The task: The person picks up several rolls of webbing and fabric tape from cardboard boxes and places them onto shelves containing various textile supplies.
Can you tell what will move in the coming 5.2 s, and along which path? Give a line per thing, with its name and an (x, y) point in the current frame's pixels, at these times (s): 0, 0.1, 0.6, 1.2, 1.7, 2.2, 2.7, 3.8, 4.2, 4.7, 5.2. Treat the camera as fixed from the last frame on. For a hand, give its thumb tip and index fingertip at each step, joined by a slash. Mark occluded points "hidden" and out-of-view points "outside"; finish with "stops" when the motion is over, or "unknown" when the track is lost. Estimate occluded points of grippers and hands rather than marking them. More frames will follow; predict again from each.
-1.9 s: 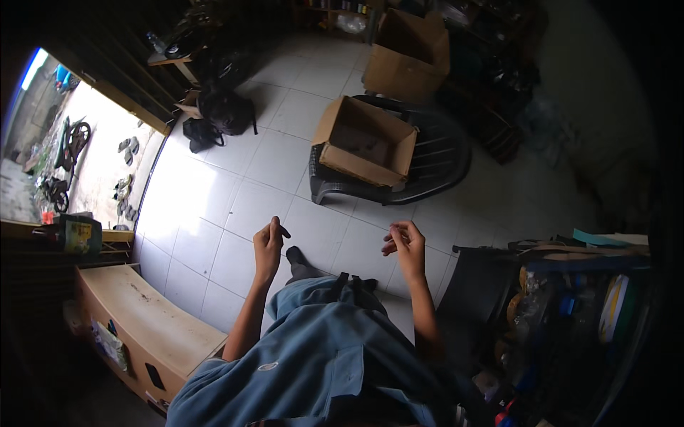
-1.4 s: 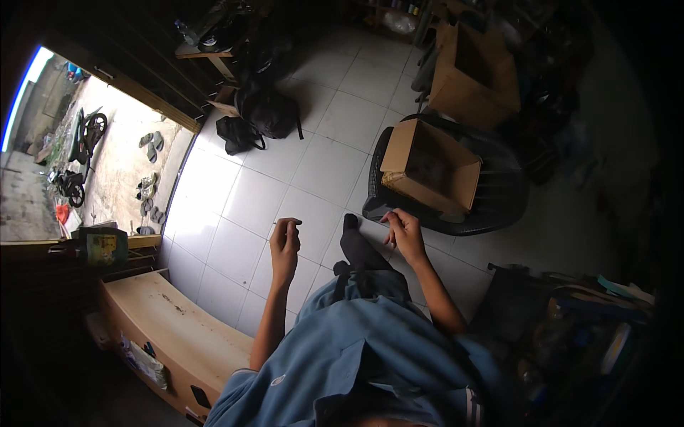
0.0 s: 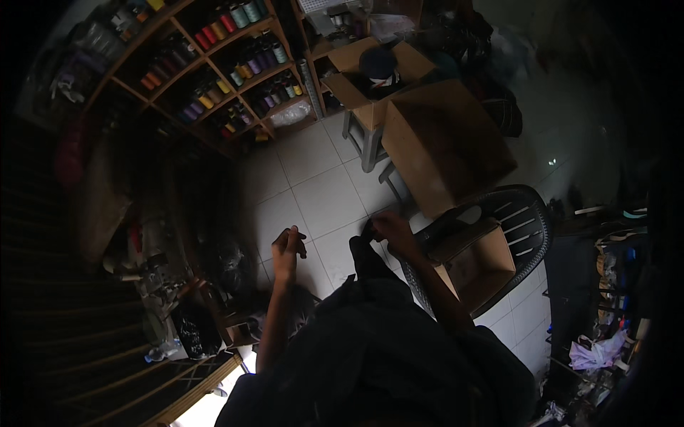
navy webbing roll: (376, 62) (376, 62) (376, 62) (378, 74) (378, 62) (379, 83) (378, 105) (377, 108) (376, 108) (377, 109) (377, 114)
left hand: (295, 226)/(304, 239) (303, 187)/(312, 196) (359, 91)/(361, 97) (376, 77)/(367, 86) (371, 66)/(367, 69) (387, 81)/(388, 91) (374, 84)/(391, 72) (363, 107)/(365, 99) (362, 109)/(367, 94) (377, 94)/(389, 76) (368, 90)/(392, 82)
right hand: (376, 223)/(375, 222) (380, 192)/(378, 192) (406, 120)/(404, 121) (400, 125)/(398, 128) (402, 95)/(402, 102) (399, 104)/(396, 110) (398, 136)/(391, 137) (397, 138)/(389, 138) (396, 139)/(388, 138) (397, 139)/(389, 138) (392, 148)/(386, 147)

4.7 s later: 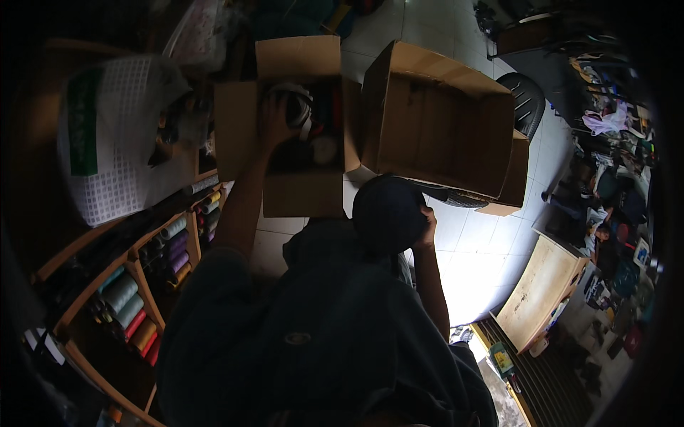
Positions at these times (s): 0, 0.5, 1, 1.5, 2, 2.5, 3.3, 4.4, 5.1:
navy webbing roll: (389, 213) (396, 223) (399, 222) (424, 228) (445, 292) (423, 274) (369, 199) (378, 205) (425, 228)
black webbing roll: (287, 109) (286, 110) (273, 86) (340, 133) (460, 286) (433, 260) (390, 211) (393, 222) (430, 227)
white fabric tape roll: (302, 109) (302, 109) (302, 109) (302, 109) (302, 109) (302, 109) (290, 105) (289, 116) (403, 240)
left hand: (298, 127)/(284, 95) (280, 130)/(287, 92) (276, 110)/(271, 61) (351, 177)/(378, 104) (438, 299)/(482, 288) (445, 275)/(438, 236) (323, 125)/(321, 112) (290, 116)/(285, 101) (420, 257)/(416, 218)
right hand: (423, 206)/(404, 199) (429, 221)/(411, 211) (433, 221)/(413, 211) (455, 233)/(441, 217) (471, 285)/(463, 267) (454, 272)/(442, 252) (405, 223)/(389, 206) (410, 231)/(393, 214) (437, 243)/(424, 222)

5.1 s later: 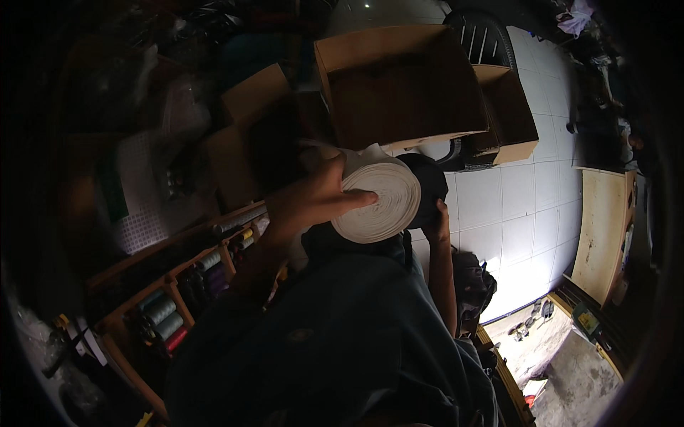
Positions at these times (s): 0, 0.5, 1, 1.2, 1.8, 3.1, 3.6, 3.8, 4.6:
navy webbing roll: (423, 191) (443, 209) (461, 226) (472, 233) (503, 263) hidden hidden hidden hidden
black webbing roll: (430, 189) (451, 208) (471, 226) (481, 233) hidden hidden hidden hidden hidden
white fabric tape roll: (375, 199) (482, 235) (562, 243) (562, 250) (528, 241) (606, 189) (609, 142) (611, 125) (598, 45)
left hand: (374, 200)/(364, 168) (482, 239)/(469, 206) (569, 248)/(568, 203) (568, 253)/(568, 216) (535, 234)/(534, 214) (608, 171)/(604, 171) (609, 128)/(606, 126) (608, 108)/(604, 107) (579, 35)/(574, 34)

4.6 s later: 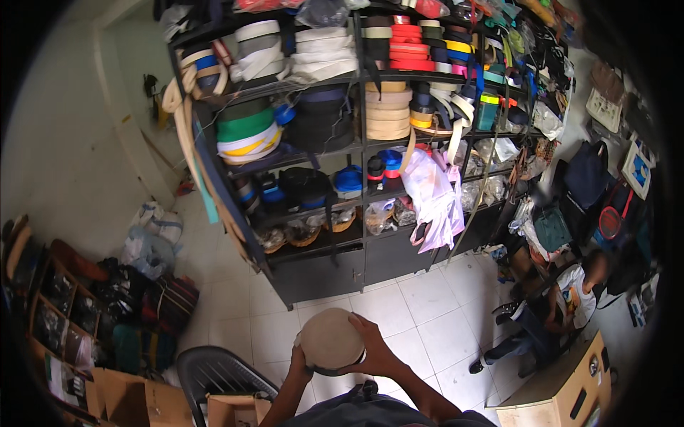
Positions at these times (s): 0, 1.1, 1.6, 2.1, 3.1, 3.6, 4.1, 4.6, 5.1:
white fabric tape roll: (332, 339) (309, 229) (339, 174) (345, 171) (347, 171) (344, 164) (344, 164) hidden hidden
left hand: (304, 337)/(313, 331) (289, 241)/(299, 242) (321, 188)/(326, 188) (329, 177)/(332, 178) (334, 174)/(326, 170) (328, 217)/(331, 230) (284, 413)/(306, 412) outside outside
right hand: (340, 372)/(348, 319) (313, 261)/(325, 227) (340, 194)/(351, 171) (351, 185)/(356, 169) (355, 193)/(357, 169) (349, 215)/(351, 192) (279, 363)/(288, 359) outside outside

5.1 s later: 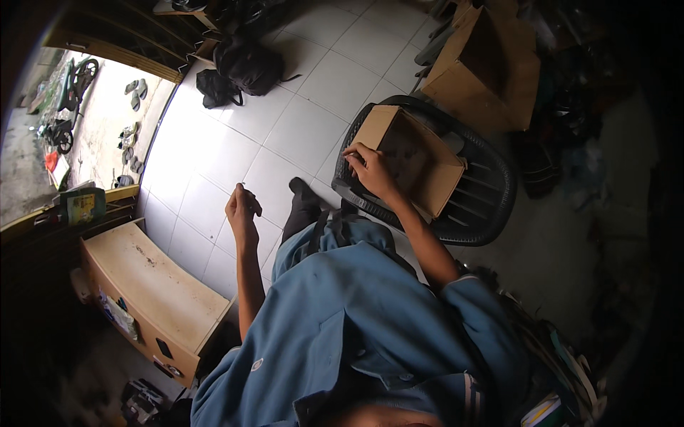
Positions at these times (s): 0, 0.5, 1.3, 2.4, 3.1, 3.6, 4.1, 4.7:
stack of small brown and olive webbing rolls: hidden hidden hidden hidden hidden (460, 17) (479, 6) (480, 7)
left hand: (239, 184)/(252, 198) (230, 53)/(230, 71) outside (470, 1)/(478, 1) (460, 10)/(473, 13) (462, 14)/(464, 20) (486, 5)/(483, 12) (476, 3)/(486, 14)
right hand: (347, 158)/(346, 158) (318, 86)/(319, 86) outside (474, 6)/(472, 7) (466, 17)/(465, 22) (466, 21)/(461, 25) (485, 9)/(479, 20) outside/(480, 18)

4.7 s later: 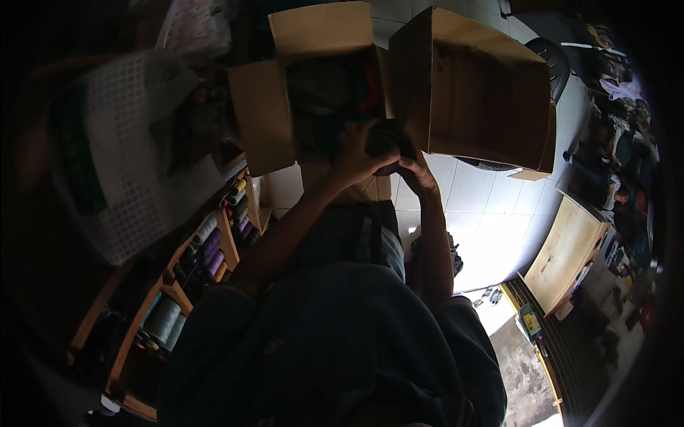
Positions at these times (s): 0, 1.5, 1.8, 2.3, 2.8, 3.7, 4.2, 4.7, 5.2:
stack of small brown and olive webbing rolls: (386, 143) (340, 116) (382, 125) (406, 171) (406, 178) (474, 275) (483, 309) (532, 281) (565, 253)
flat black tape roll: hidden (341, 105) (380, 113) (398, 151) (399, 161) (479, 256) (494, 297) (537, 273) (566, 250)
green tape roll: hidden hidden hidden hidden (325, 143) (491, 255) (506, 294) (543, 262) hidden
left hand: (393, 155)/(374, 121) (328, 120)/(318, 99) (358, 123)/(353, 112) (328, 132)/(310, 115) (335, 133)/(321, 126) (497, 258)/(511, 236) (514, 298)/(510, 291) (544, 271)/(542, 263) (567, 249)/(568, 240)
right hand: (400, 161)/(395, 128) (352, 127)/(368, 104) (388, 134)/(397, 109) (414, 173)/(411, 147) (416, 182)/(410, 163) (483, 287)/(482, 248) (488, 322)/(494, 289) (538, 287)/(536, 271) (569, 261)/(566, 256)

